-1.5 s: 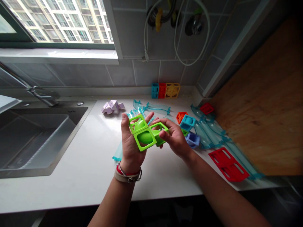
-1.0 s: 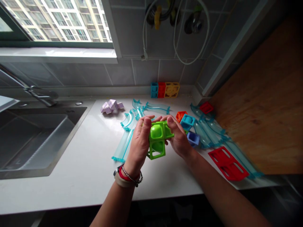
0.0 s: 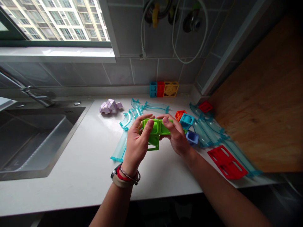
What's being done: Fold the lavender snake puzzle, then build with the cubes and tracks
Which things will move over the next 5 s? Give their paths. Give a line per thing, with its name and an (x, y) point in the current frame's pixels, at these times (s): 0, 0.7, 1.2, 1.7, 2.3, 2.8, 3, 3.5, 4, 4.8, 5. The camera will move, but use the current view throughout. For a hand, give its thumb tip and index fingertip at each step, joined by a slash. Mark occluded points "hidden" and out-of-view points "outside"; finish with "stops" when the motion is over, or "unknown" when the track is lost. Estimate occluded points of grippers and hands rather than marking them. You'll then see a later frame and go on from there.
green multi-cube block: (155, 131) (161, 123) (162, 123) (163, 124) (157, 128) (157, 129) (156, 128) (161, 126) (201, 159) (151, 104) (153, 104)
light blue cube: (187, 121) (187, 121) (187, 121) (187, 121) (187, 121) (187, 121) (187, 121) (187, 121) (191, 116) (197, 111) (195, 114)
left hand: (154, 121)/(154, 117) (159, 124)/(152, 116) (159, 124)/(151, 114) (160, 125)/(153, 115) (163, 126)/(152, 117) (163, 127)/(153, 118) (162, 127)/(153, 118) (172, 135)/(161, 107) (220, 178)/(201, 159) (142, 99)/(145, 97) (152, 105)/(149, 104)
right hand: (163, 118)/(159, 120) (164, 118)/(170, 109) (165, 118)/(171, 108) (165, 119)/(171, 110) (173, 115)/(164, 113) (173, 117)/(164, 118) (172, 118)/(163, 117) (172, 118)/(159, 116) unknown

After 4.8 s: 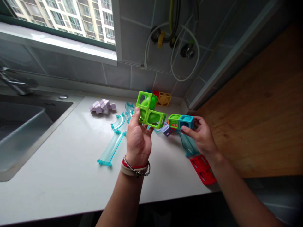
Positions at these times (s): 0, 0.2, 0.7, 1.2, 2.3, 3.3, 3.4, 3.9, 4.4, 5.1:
green multi-cube block: (149, 112) (151, 112) (152, 115) (156, 118) (161, 126) (163, 122) (163, 121) (166, 127) (168, 126) (166, 126)
single green cube: (174, 121) (173, 122) (171, 126) (176, 126) (170, 135) (172, 129) (173, 127) (176, 132) stops
light blue cube: (186, 123) (185, 126) (180, 121) (187, 123) hidden (184, 124) (186, 121) (187, 124) (188, 119) (187, 121)
left hand: (143, 107)/(145, 105) (150, 113)/(147, 112) (147, 115)/(149, 112) (152, 115)/(150, 115) (156, 116)/(154, 113) (167, 119)/(155, 109) (166, 118)/(153, 109) (164, 115)/(159, 112) (162, 113)/(162, 111) (162, 113)/(158, 110)
right hand: (183, 128)/(191, 118) (180, 132)/(190, 123) (181, 123)/(176, 120) (181, 124)/(178, 122) unknown

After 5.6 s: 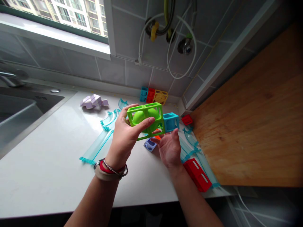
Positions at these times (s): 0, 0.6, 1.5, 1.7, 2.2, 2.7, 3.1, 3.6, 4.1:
green multi-cube block: (145, 120) (142, 118) (109, 105) (110, 106) (63, 136) (45, 144) stops
single green cube: (157, 129) (155, 126) (118, 121) (118, 123) (86, 141) (62, 146) stops
light blue cube: (171, 122) (171, 123) (131, 153) (131, 153) (130, 155) (132, 158) (132, 158) (138, 148) (135, 140)
purple cube: (150, 144) (150, 144) hidden hidden hidden hidden (158, 150) (158, 143) (153, 136)
orange cube: (157, 139) (157, 139) (157, 139) (157, 139) (157, 139) (157, 139) (169, 142) (171, 138) hidden
left hand: (154, 119)/(140, 105) (146, 112)/(140, 105) (89, 98)/(105, 96) (88, 98)/(107, 97) (74, 136)/(37, 117) (57, 147)/(16, 133) (120, 178)/(107, 147) (150, 153)/(149, 135) (147, 142)/(147, 134)
right hand: (176, 128)/(162, 126) (178, 126)/(168, 125) (130, 159)/(130, 147) (130, 158)/(131, 147) (132, 160)/(128, 149) (137, 154)/(136, 146) (162, 131)/(155, 133) (163, 134)/(157, 132) (160, 133)/(153, 132)

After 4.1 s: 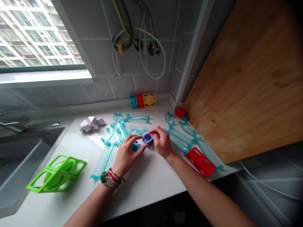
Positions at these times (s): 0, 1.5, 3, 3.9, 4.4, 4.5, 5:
light blue cube: (135, 147) (138, 134) (135, 94) stops
purple cube: (148, 139) (139, 148) (138, 142) stops
orange cube: hidden (155, 142) (154, 134) stops
left hand: (146, 145)/(145, 139) (136, 138)/(136, 132) (134, 135)/(146, 142) stops
right hand: (155, 134)/(149, 135) (144, 143)/(143, 141) (134, 96)/(134, 91) (134, 101)/(134, 89) (133, 101)/(134, 92) (135, 103)/(134, 93) (136, 102)/(132, 92)

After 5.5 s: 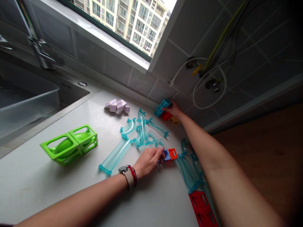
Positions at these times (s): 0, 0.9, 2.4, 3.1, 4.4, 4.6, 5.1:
right hand: (162, 109)/(166, 102) (169, 113)/(169, 109) (168, 114)/(169, 103) (166, 110)/(168, 107) (166, 114)/(167, 110) (167, 113)/(169, 108) (193, 150)/(191, 144)

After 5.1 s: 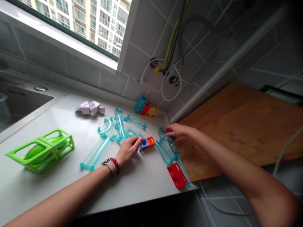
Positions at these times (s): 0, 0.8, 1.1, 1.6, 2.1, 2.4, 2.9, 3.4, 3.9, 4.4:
red double-cube block: (177, 175) (179, 174) (178, 166) (155, 157) (158, 161) (156, 162) stops
left hand: (144, 139)/(140, 148) (147, 144)/(142, 149) (148, 147)/(143, 151) (153, 160)/(152, 159) (153, 160)/(149, 161) (152, 157)/(148, 161) (149, 156)/(147, 159) (155, 167)/(157, 156) stops
right hand: (167, 135)/(165, 131) (178, 176)/(179, 172) (175, 163)/(173, 165) (160, 157)/(154, 150) (163, 165)/(157, 154) (159, 168)/(157, 156) (157, 169)/(156, 157) (159, 167)/(157, 153) (168, 136)/(175, 130) (169, 134)/(172, 133)

